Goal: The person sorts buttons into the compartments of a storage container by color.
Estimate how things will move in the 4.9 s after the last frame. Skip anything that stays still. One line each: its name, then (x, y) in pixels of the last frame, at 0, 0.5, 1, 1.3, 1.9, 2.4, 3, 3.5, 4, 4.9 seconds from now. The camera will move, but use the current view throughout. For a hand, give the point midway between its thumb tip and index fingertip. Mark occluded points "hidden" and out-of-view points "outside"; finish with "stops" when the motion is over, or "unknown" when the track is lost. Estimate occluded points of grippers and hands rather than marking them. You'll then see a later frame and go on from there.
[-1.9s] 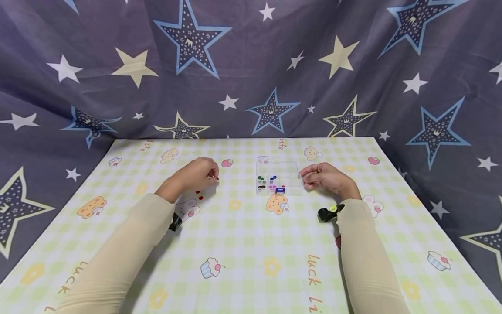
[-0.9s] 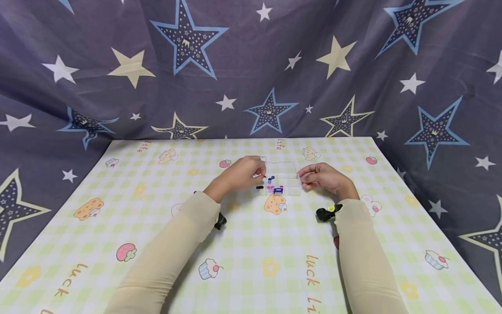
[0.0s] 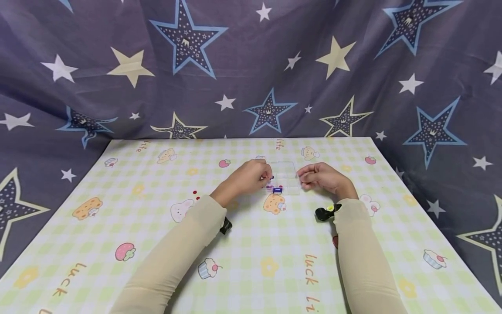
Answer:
small red button: (195, 192) (195, 192) (195, 192) (195, 192) (195, 192) (194, 193) (194, 192) (215, 181) (242, 178) (278, 179)
left hand: (262, 178) (228, 177) (196, 185) (189, 189) (189, 192) (188, 192) (188, 192) (209, 181) (235, 177) (268, 178)

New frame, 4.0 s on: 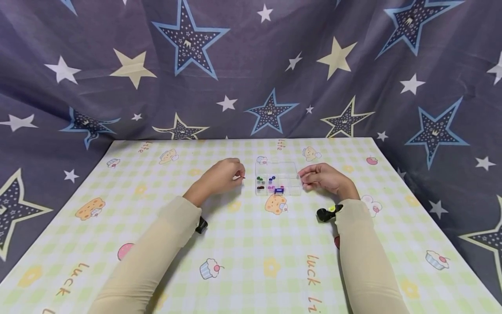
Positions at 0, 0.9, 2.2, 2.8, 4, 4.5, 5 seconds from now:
small red button: (244, 178) (279, 179) hidden hidden hidden hidden hidden
left hand: (236, 178) (269, 179) (258, 181) (216, 187) (193, 199) (192, 198) (194, 203)

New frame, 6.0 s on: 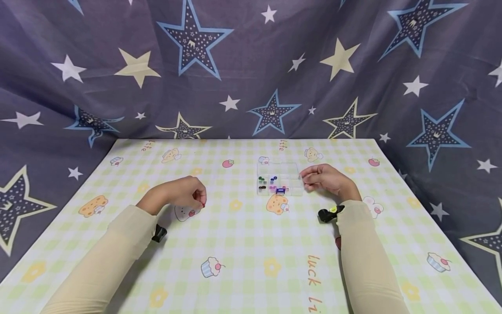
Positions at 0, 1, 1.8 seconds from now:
small red button: (204, 206) (218, 188) hidden
left hand: (196, 205) (212, 188) unknown

